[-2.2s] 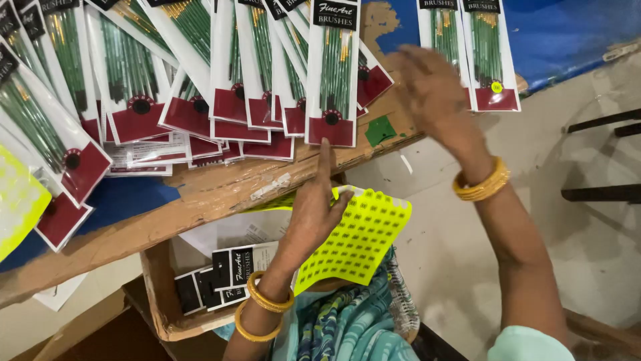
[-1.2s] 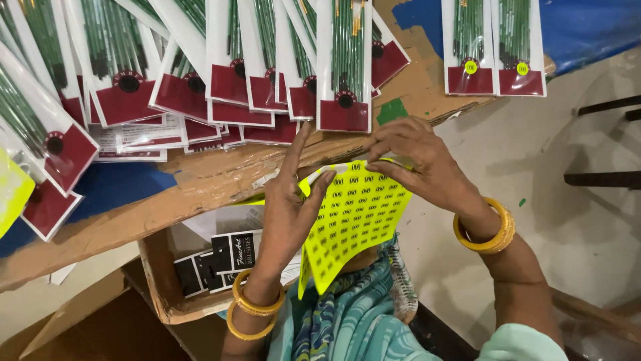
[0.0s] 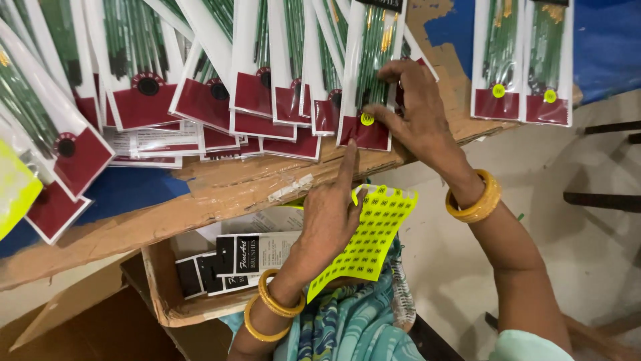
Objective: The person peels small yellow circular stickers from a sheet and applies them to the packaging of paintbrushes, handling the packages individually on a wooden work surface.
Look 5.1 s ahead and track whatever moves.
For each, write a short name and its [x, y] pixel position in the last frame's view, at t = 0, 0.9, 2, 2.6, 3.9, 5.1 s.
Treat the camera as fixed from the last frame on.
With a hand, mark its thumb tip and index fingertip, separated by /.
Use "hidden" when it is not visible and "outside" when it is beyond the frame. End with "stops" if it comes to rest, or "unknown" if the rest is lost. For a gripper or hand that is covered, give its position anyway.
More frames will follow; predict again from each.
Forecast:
yellow sticker sheet: [369, 236] [360, 245] [388, 215] [390, 207] [354, 241] [360, 246]
paintbrush pack: [373, 62] [555, 52] stops
paintbrush pack: [416, 52] [416, 52] [378, 5] [377, 14] [455, 41] [455, 41]
round yellow sticker: [368, 118] [515, 62] stops
round yellow sticker: hidden hidden [394, 83] [388, 84] [459, 75] [459, 75]
left hand: [362, 192]/[346, 141] [340, 204]/[320, 151] [375, 185]/[359, 132] [375, 184]/[360, 132] [333, 211]/[318, 161] [328, 202]/[314, 160]
right hand: [364, 115]/[380, 79] [399, 186]/[391, 161] [398, 82]/[398, 82] [386, 87]/[395, 69] [400, 212]/[391, 185] [396, 202]/[392, 185]

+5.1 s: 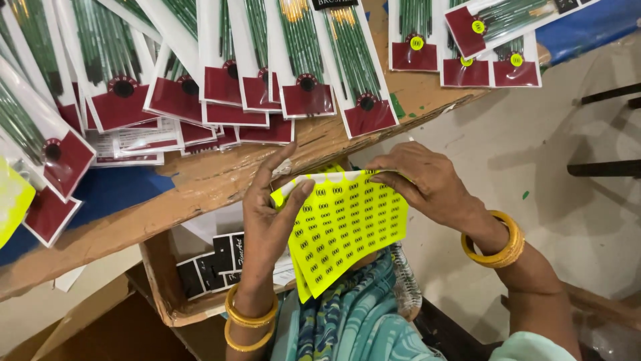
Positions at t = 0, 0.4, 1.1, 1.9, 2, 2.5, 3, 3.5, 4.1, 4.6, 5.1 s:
yellow sticker sheet: [346, 226] [343, 228] [338, 222] [377, 262] [379, 263] [377, 257] [365, 228] [365, 227] [358, 241] [379, 248] [402, 272]
paintbrush pack: [354, 58] [354, 58] [354, 58] [354, 58] [354, 58] [354, 58] [355, 58] [353, 54] [350, 51] [336, 60] [332, 55]
round yellow sticker: hidden hidden hidden [356, 184] [360, 186] [368, 143] [375, 107] [372, 111] [371, 113] [371, 113] [383, 102]
left hand: [310, 186]/[293, 148] [307, 184]/[293, 150] [307, 181]/[296, 151] [364, 228]/[360, 174] [369, 231]/[365, 174] [367, 221]/[348, 153] [357, 181]/[348, 131] [357, 183]/[349, 133] [352, 185]/[352, 132] [361, 213]/[350, 162] [382, 255]/[396, 233]
right hand: [378, 181]/[371, 163] [375, 192]/[368, 168] [374, 181]/[376, 156] [361, 194]/[364, 187] [367, 195]/[372, 165] [378, 173]/[383, 166] [378, 104]/[384, 102] [372, 108]/[378, 103] [373, 99]/[376, 83] [358, 110]/[351, 86] [373, 100]/[363, 79]

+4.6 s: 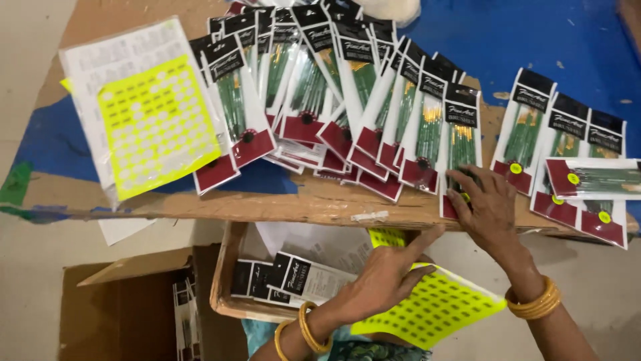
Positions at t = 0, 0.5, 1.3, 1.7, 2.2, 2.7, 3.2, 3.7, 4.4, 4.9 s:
yellow sticker sheet: [436, 306] [450, 336] [463, 336] [400, 292] [408, 334] [382, 292] [378, 275] [382, 277] [366, 273] [375, 279]
yellow sticker sheet: [388, 238] [388, 238] [388, 238] [388, 238] [329, 281] [379, 225] stops
paintbrush pack: [462, 148] [461, 144] [534, 157] [534, 157] hidden hidden hidden hidden hidden hidden
paintbrush pack: [428, 125] [428, 125] [428, 129] [475, 175] stops
round yellow sticker: [465, 198] [477, 193] [538, 161] [538, 161] hidden hidden hidden hidden hidden hidden
left hand: [429, 270]/[438, 224] [434, 316]/[460, 295] [384, 329]/[395, 316] [363, 266]/[359, 240] [364, 352]/[374, 343] [347, 257]/[345, 241] [344, 259]/[321, 220] [346, 264]/[350, 240] [338, 253]/[342, 236] [343, 257]/[345, 247]
right hand: [450, 193]/[452, 173] [466, 190]/[463, 172] [409, 143]/[416, 109] [484, 227]/[463, 201] [365, 289]/[353, 268] [423, 283]/[425, 243] [414, 257]/[450, 237] [415, 268]/[435, 242] [405, 272]/[411, 246] [430, 271]/[422, 261]

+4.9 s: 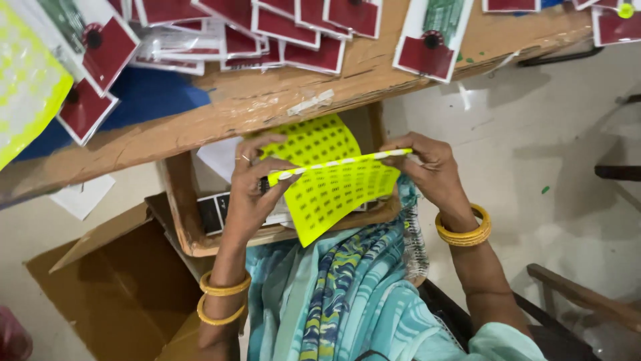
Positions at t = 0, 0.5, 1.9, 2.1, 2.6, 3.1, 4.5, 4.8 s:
yellow sticker sheet: [339, 191] [352, 186] [350, 167] [351, 166] [350, 170] [347, 166] [341, 174] [337, 176]
paintbrush pack: [435, 28] [435, 28] outside outside outside stops
paintbrush pack: [353, 12] [353, 12] [353, 12] [353, 12] outside outside outside outside
round yellow sticker: hidden hidden [422, 43] [423, 36] outside stops
left hand: [295, 179]/[292, 167] [303, 158]/[299, 152] [301, 153]/[305, 143] [304, 152]/[307, 142] [299, 151]/[298, 143] [297, 144]/[298, 138] [294, 157]/[290, 149] [287, 158]/[285, 149]
right hand: [398, 161]/[387, 153] [409, 143]/[415, 125] [425, 41]/[435, 31] [428, 36]/[425, 8] [357, 11]/outside [400, 126]/[399, 109] outside outside

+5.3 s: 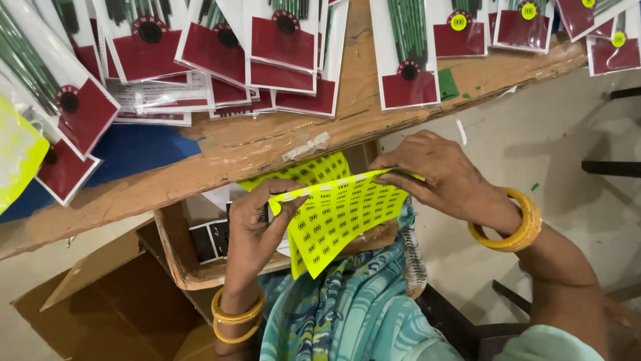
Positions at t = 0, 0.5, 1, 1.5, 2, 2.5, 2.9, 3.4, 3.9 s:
yellow sticker sheet: [343, 216] [345, 217] [346, 205] [349, 204] [350, 214] [340, 221] [343, 216] [342, 216] [341, 211]
paintbrush pack: [406, 42] [406, 42] [407, 20] [413, 17] [455, 4] stops
paintbrush pack: [284, 22] [284, 22] [284, 22] [284, 22] [284, 22] [360, 0] [388, 46] stops
round yellow sticker: hidden [376, 176] [415, 68] [415, 66] [457, 19] stops
left hand: [299, 202]/[296, 192] [299, 192]/[296, 184] [297, 187]/[294, 179] [300, 187]/[298, 178] [304, 190]/[302, 183] [294, 197]/[294, 190] [301, 197]/[298, 187] [299, 193]/[296, 184] [300, 188]/[299, 179]
right hand: [382, 187]/[378, 166] [388, 178]/[387, 171] [423, 63]/[426, 64] [416, 69]/[429, 58] outside [395, 26]/[384, 13] [378, 173]/[369, 151] [372, 178]/[375, 168] [379, 170]/[380, 163]

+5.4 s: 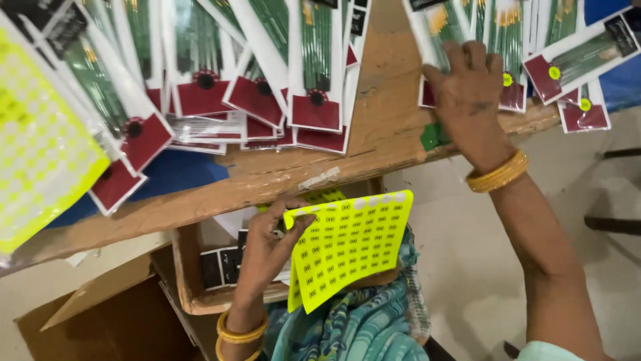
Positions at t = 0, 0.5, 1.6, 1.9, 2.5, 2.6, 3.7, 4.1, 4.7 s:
paintbrush pack: [444, 32] [492, 53] stops
paintbrush pack: [317, 55] [322, 50] [378, 102] [378, 102] [387, 99] [385, 99] [440, 37] stops
paintbrush pack: hidden hidden [330, 73] [330, 73] [330, 73] [330, 73] [330, 73] [352, 60] [383, 112]
round yellow sticker: hidden hidden hidden hidden [384, 148] [383, 148] hidden hidden [442, 93]
right hand: [425, 104]/[411, 68] [355, 66]/[346, 57] [385, 182]/[378, 175] [356, 213]/[358, 201] [389, 146]/[393, 146] [387, 146]/[393, 146] [410, 73]/[399, 49] [374, 63]/[358, 51] [393, 160]/[384, 120]

